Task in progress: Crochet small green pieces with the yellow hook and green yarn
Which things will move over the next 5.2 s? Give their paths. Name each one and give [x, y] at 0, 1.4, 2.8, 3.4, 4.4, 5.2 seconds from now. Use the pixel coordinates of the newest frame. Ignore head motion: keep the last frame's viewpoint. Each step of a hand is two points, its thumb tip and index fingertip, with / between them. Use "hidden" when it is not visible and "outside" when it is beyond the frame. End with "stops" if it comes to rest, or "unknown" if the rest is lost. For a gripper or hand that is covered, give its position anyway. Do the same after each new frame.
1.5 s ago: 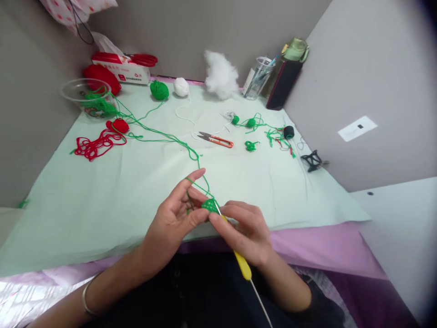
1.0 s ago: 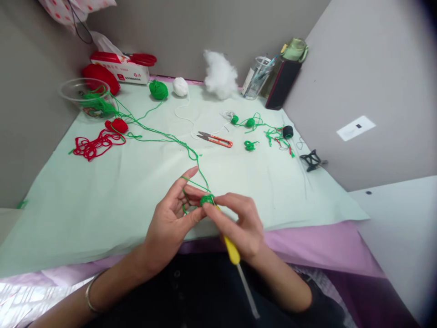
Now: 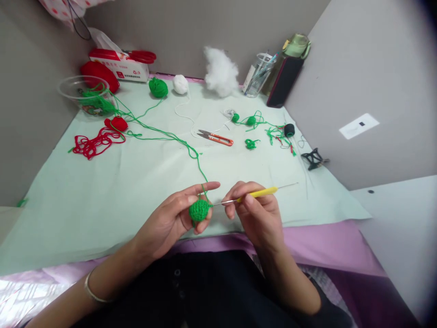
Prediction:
yellow-handled crochet hook: [258, 193] [259, 205] [264, 209] [252, 248] [258, 191] [257, 198]
small green crocheted ball: [199, 210] [210, 208] [205, 213] [206, 209] [206, 211] [211, 213]
left hand: [201, 193]/[219, 185] [214, 214]/[212, 174] [214, 217]/[214, 179] [211, 205]/[214, 179] [206, 202]/[218, 188] [219, 219]/[218, 177]
right hand: [245, 194]/[235, 197] [229, 203]/[219, 201] [230, 215]/[216, 216] [218, 219]/[207, 213] [244, 196]/[236, 199] [230, 201]/[220, 200]

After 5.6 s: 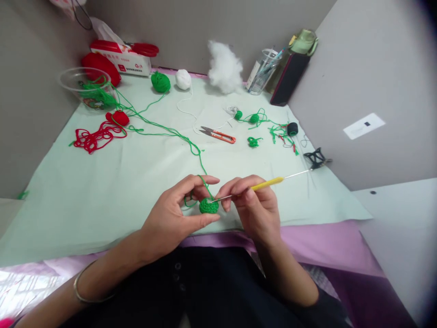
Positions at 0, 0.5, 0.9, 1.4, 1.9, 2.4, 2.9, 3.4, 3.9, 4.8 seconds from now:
yellow-handled crochet hook: [265, 184] [270, 206] [271, 207] [271, 208] [263, 190] [260, 209] [252, 193] [253, 187] [245, 185] [256, 188]
small green crocheted ball: [209, 207] [206, 207] [213, 201] [204, 202] [200, 205] [208, 206] [207, 208] [210, 202] [208, 210] [206, 202]
left hand: [219, 212]/[218, 184] [216, 211]/[218, 185] [212, 195]/[215, 176] [215, 210]/[216, 173] [201, 185]/[222, 186] [218, 216]/[218, 178] [219, 218]/[216, 170] [218, 213]/[212, 165] [219, 220]/[217, 182] [217, 211]/[212, 162]
right hand: [244, 191]/[232, 194] [233, 208]/[219, 208] unknown

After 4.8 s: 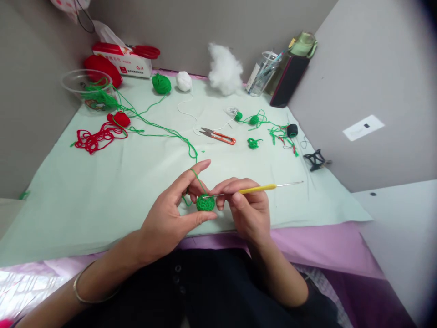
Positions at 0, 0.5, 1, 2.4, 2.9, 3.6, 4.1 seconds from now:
yellow-handled crochet hook: [255, 190] [237, 257] [260, 194] [265, 195] [262, 184] [259, 238] [258, 250]
small green crocheted ball: [206, 203] [203, 207] [215, 203] [215, 207] [211, 203] [206, 201] [211, 208]
left hand: [216, 212]/[211, 163] [214, 209]/[215, 171] [210, 201]/[216, 174] [219, 212]/[221, 176] [218, 209]/[217, 171] [216, 202]/[213, 179] [216, 205]/[220, 181]
right hand: [231, 194]/[227, 192] [229, 204]/[219, 204] [218, 212]/[203, 218] [239, 197]/[230, 194] [240, 191]/[232, 191] [222, 212]/[210, 209] [221, 218]/[210, 212]

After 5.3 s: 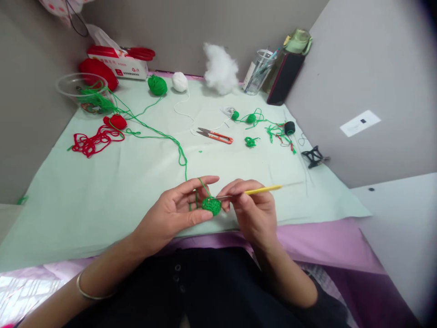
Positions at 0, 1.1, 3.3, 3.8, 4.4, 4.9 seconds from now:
yellow-handled crochet hook: [259, 190] [255, 190] hidden [270, 203] [259, 190] [260, 189]
small green crocheted ball: [212, 206] [207, 207] [210, 207] [203, 206] [200, 206] [198, 210]
left hand: [214, 212]/[217, 178] [217, 214]/[212, 174] [219, 212]/[214, 174] [209, 199]/[212, 173] [202, 191]/[213, 182] [200, 196]/[212, 183]
right hand: [239, 193]/[233, 192] [234, 196]/[225, 196] unknown

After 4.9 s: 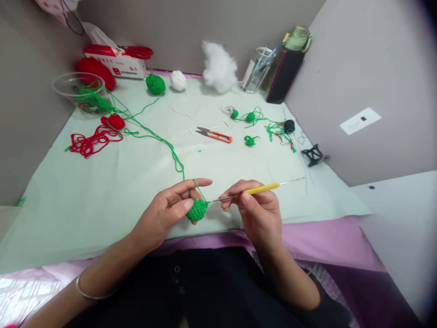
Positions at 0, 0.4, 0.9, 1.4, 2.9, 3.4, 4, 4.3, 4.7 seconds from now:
yellow-handled crochet hook: [259, 189] [260, 193] [244, 221] [263, 185] [247, 216] [275, 196] [230, 222] [272, 179] [265, 175]
small green crocheted ball: [197, 210] [212, 199] [212, 188] [215, 189] [211, 196] [215, 197] [213, 196] [217, 194] [217, 193]
green yarn strand: [181, 168] [180, 165] [175, 153] [177, 152] [173, 162] [174, 163] [174, 164] [170, 163] [169, 161]
left hand: [198, 196]/[211, 183] [208, 200]/[213, 175] [218, 178]/[213, 152] [223, 179]/[219, 155] [217, 172]/[217, 157] [221, 178]/[222, 164] [218, 172]/[218, 159] [222, 177]/[220, 160] [221, 171]/[220, 156]
right hand: [240, 193]/[232, 193] [232, 191]/[224, 188] [221, 185]/[208, 178] [234, 177]/[224, 175] [227, 185]/[216, 177] [238, 183]/[231, 176] [220, 187]/[209, 179] [243, 174]/[230, 173] [235, 171]/[225, 168]

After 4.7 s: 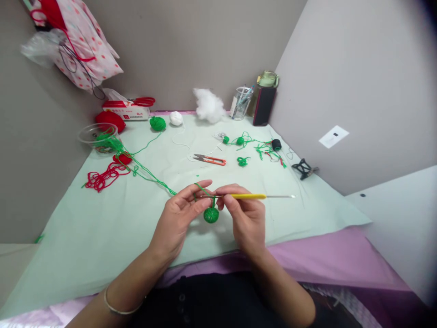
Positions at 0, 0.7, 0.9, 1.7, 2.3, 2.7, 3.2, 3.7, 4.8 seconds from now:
yellow-handled crochet hook: [248, 196] [245, 190] [221, 192] [150, 141] [147, 159] [160, 174] [172, 176] [190, 176] [232, 142]
small green crocheted ball: [211, 215] [204, 220] [184, 197] [148, 150] [152, 160] [163, 166] [167, 171] [180, 173] [180, 185]
orange thread snips: [210, 159] [210, 159] [210, 159] [209, 157] [192, 163] [188, 164] [183, 180] [184, 197] [199, 179]
green yarn strand: [169, 190] [167, 190] [144, 174] [164, 174] [169, 176] [175, 178] [170, 185] [175, 189] [134, 176]
left hand: [212, 195]/[212, 182] [214, 198]/[211, 197] [191, 178]/[186, 182] [143, 126]/[144, 133] [145, 139]/[146, 145] [159, 144]/[160, 153] [170, 149]/[168, 156] [178, 154]/[178, 160] [194, 171]/[193, 173]
right hand: [224, 195]/[215, 193] [223, 193]/[217, 195] [209, 181]/[202, 175] [214, 157]/[211, 157] [191, 171]/[190, 174] [187, 167]/[179, 163] [178, 186]/[176, 183] [180, 203]/[180, 202] [219, 135]/[219, 143]

